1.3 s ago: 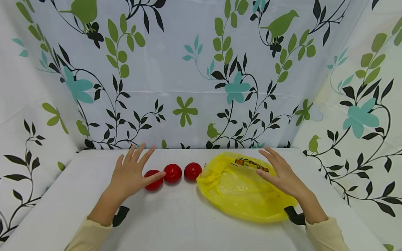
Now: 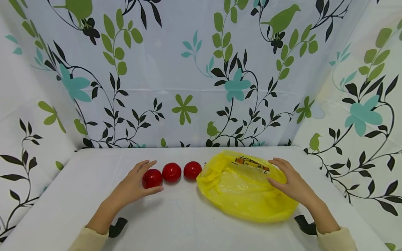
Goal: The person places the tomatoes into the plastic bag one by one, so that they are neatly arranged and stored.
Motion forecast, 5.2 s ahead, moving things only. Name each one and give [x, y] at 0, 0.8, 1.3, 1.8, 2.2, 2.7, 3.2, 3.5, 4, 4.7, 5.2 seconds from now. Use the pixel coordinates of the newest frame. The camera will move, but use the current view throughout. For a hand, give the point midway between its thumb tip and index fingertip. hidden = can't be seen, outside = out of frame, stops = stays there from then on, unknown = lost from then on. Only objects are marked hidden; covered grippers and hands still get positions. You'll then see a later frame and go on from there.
red tomato: [152, 180] [152, 180] [152, 180] [152, 180] [152, 179] [153, 176] [154, 176] [157, 176] [162, 177] [168, 178] [175, 179]
left hand: [156, 175] [155, 178] [155, 178] [154, 178] [155, 177] [154, 176] [156, 175] [159, 175] [165, 176] [172, 178] [178, 180]
right hand: [264, 170] [272, 177] [273, 179] stops

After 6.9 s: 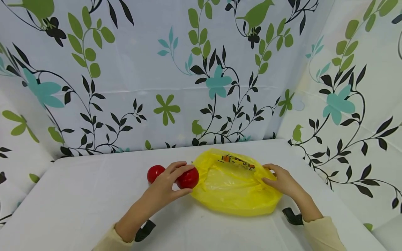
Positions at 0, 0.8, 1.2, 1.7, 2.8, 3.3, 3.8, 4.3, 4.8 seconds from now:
red tomato: [187, 178] [207, 182] [211, 180] [211, 176] stops
left hand: [190, 179] [210, 183] [213, 182] [213, 176] [214, 172] [214, 172] [214, 172] [213, 170] [211, 170]

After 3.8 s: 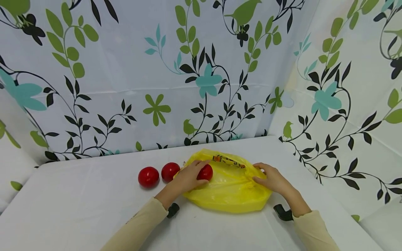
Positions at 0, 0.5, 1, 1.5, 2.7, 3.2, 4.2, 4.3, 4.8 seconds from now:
left hand: [206, 171] [206, 169] [203, 170] [200, 168] [167, 167] [157, 170] [153, 176] stops

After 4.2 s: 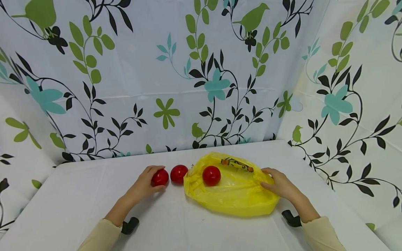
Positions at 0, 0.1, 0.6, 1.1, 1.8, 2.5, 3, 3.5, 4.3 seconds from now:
red tomato: [160, 178] [160, 179] [159, 178] [156, 175] [160, 172] [173, 170] [186, 171] [200, 175] [215, 178]
left hand: [162, 177] [162, 177] [161, 177] [159, 174] [163, 172] [176, 170] [189, 171] [202, 175] [218, 178]

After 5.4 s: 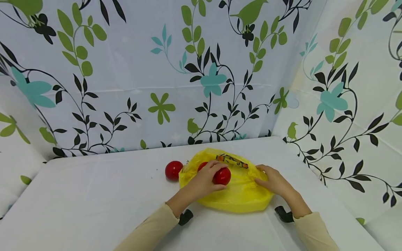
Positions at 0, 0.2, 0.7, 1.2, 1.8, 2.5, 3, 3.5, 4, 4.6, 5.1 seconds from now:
left hand: [224, 176] [226, 176] [229, 178] [229, 180] [227, 179] [222, 179] [215, 177] [197, 169] [182, 167] [175, 167] [176, 169]

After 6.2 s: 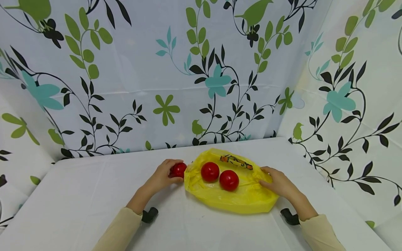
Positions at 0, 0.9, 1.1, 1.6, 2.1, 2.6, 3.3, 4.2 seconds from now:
red tomato: [178, 172] [174, 162] [176, 161] [183, 161] [195, 165] [209, 169] [229, 173] [250, 186]
left hand: [180, 169] [175, 161] [177, 161] [185, 161] [196, 164] [210, 170] [230, 174] [250, 187]

